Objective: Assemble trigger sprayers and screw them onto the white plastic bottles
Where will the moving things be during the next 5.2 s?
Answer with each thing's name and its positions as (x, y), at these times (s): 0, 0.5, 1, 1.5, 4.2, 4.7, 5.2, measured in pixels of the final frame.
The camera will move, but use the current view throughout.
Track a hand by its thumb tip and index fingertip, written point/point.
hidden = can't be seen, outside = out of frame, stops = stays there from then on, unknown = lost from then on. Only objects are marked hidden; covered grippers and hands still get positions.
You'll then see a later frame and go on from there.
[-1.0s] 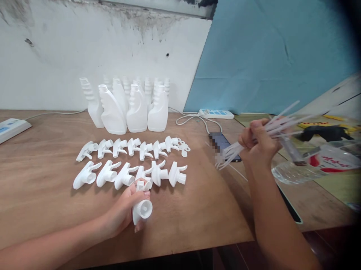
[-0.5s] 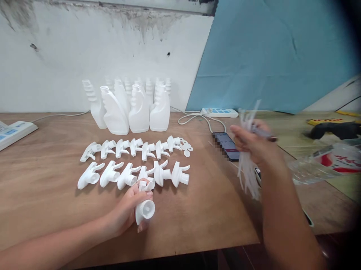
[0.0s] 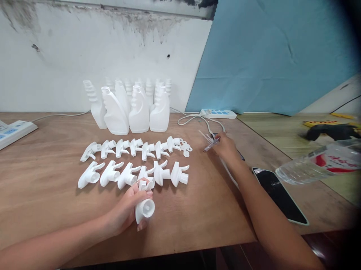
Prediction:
bundle of thin plastic dip tubes: (232, 155) (222, 161) (227, 167) stops
slim utility knife: (226, 139) (209, 137) (198, 157) (200, 159) (203, 159) (202, 159) (208, 161)
white trigger sprayer head: (144, 205) (144, 203) (64, 140) (68, 150) (72, 177) stops
left hand: (153, 191)/(147, 194) (151, 187)/(148, 189) (68, 133)/(60, 132) (76, 140)/(75, 142) unknown

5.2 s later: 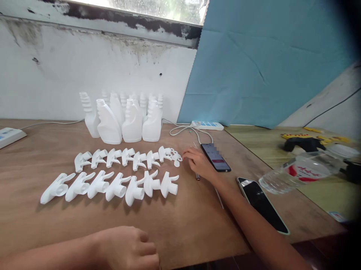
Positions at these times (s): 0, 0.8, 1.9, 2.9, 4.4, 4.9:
white trigger sprayer head: (169, 185) (163, 201) (155, 208) stops
small white ring washer: (177, 164) (177, 164) (175, 163) (153, 202) hidden hidden
right hand: (191, 160)/(182, 162) (167, 197)/(177, 204) (176, 165)/(175, 167) (162, 208)/(152, 210) (167, 193)/(158, 189) (215, 182)/(222, 187)

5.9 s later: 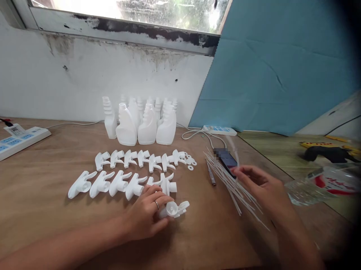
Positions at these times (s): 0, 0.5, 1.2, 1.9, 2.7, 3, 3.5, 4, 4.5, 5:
white trigger sprayer head: (174, 210) (171, 211) (169, 213) (169, 214) (175, 216) (179, 197) (214, 192) (226, 200) (226, 203) (227, 197)
white plastic bottle: (110, 120) (110, 120) (110, 120) (110, 120) (110, 120) (110, 120) (110, 120) (110, 122) (100, 130) (110, 149)
thin plastic dip tube: hidden (192, 162) (195, 166) (189, 166) (185, 167) (145, 144) (172, 149) (175, 170) (171, 179) (178, 182)
left hand: (169, 216)/(175, 202) (171, 218)/(170, 206) (170, 218)/(173, 206) (171, 219)/(172, 208) (175, 222)/(175, 210) (174, 202)/(171, 191) (118, 126)/(114, 120) (117, 116)/(106, 113) (113, 140)/(115, 128) (120, 157)/(127, 145)

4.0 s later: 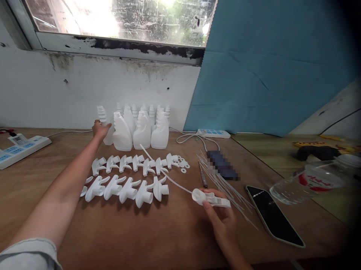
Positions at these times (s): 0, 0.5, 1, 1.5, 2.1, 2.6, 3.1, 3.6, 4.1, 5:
white trigger sprayer head: (210, 199) (209, 202) (210, 198) (187, 153) (146, 169) (148, 155) (135, 168) (133, 168) (129, 172) hidden
white plastic bottle: (106, 129) (93, 139) (97, 156) (143, 198) (141, 224) (134, 221) hidden (123, 216) (122, 215) (126, 219)
thin plastic dip tube: (165, 173) (161, 181) (167, 183) hidden hidden hidden hidden hidden hidden hidden
left hand: (112, 123)/(102, 121) (106, 146)/(108, 135) (112, 162)/(117, 150) (150, 207)/(153, 190) (142, 201)/(142, 178) (150, 149)/(153, 144) (146, 161)/(137, 161) (145, 165)/(120, 170) (140, 167)/(117, 174) (141, 173)/(118, 176)
right hand: (204, 200)/(206, 191) (203, 202)/(204, 194) (202, 199)/(206, 188) (183, 166)/(179, 146) (150, 181)/(146, 167) (152, 165)/(150, 161) (143, 184)/(139, 170) (141, 189)/(141, 166) (132, 193)/(136, 165) (133, 195)/(143, 183)

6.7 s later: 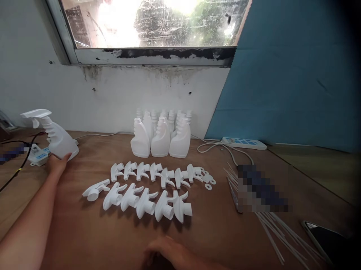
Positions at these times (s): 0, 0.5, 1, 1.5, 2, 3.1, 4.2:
white trigger sprayer head: (182, 207) (182, 207) (182, 207) (182, 207) (196, 221) (179, 243) (182, 243)
small white ring washer: (208, 187) (208, 187) (208, 187) (208, 187) (210, 191) (185, 242) hidden
right hand: outside/(143, 255) (182, 236)/(171, 240) (217, 187)/(210, 188) (229, 182)/(222, 184) (212, 195)/(210, 198) (196, 251)/(189, 256) (192, 253)/(183, 253)

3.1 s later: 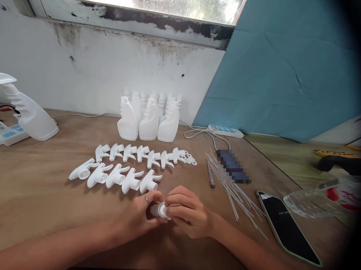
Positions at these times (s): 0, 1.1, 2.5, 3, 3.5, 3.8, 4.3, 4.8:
white trigger sprayer head: (160, 211) (162, 210) (169, 211) (169, 210) (167, 208) stops
thin plastic dip tube: hidden hidden hidden hidden (232, 162) (206, 150) (190, 163) (183, 166)
left hand: (164, 219)/(163, 206) (165, 218)/(168, 215) (163, 217)/(167, 211) (165, 215)/(167, 213) (164, 216)/(166, 195) (165, 217)/(168, 203) stops
right hand: (173, 214)/(167, 217) (170, 216)/(162, 216) (219, 164)/(216, 166) (224, 180)/(229, 184) (227, 155)/(227, 159) (212, 152)/(198, 156) (191, 162)/(183, 187) (182, 171)/(176, 194)

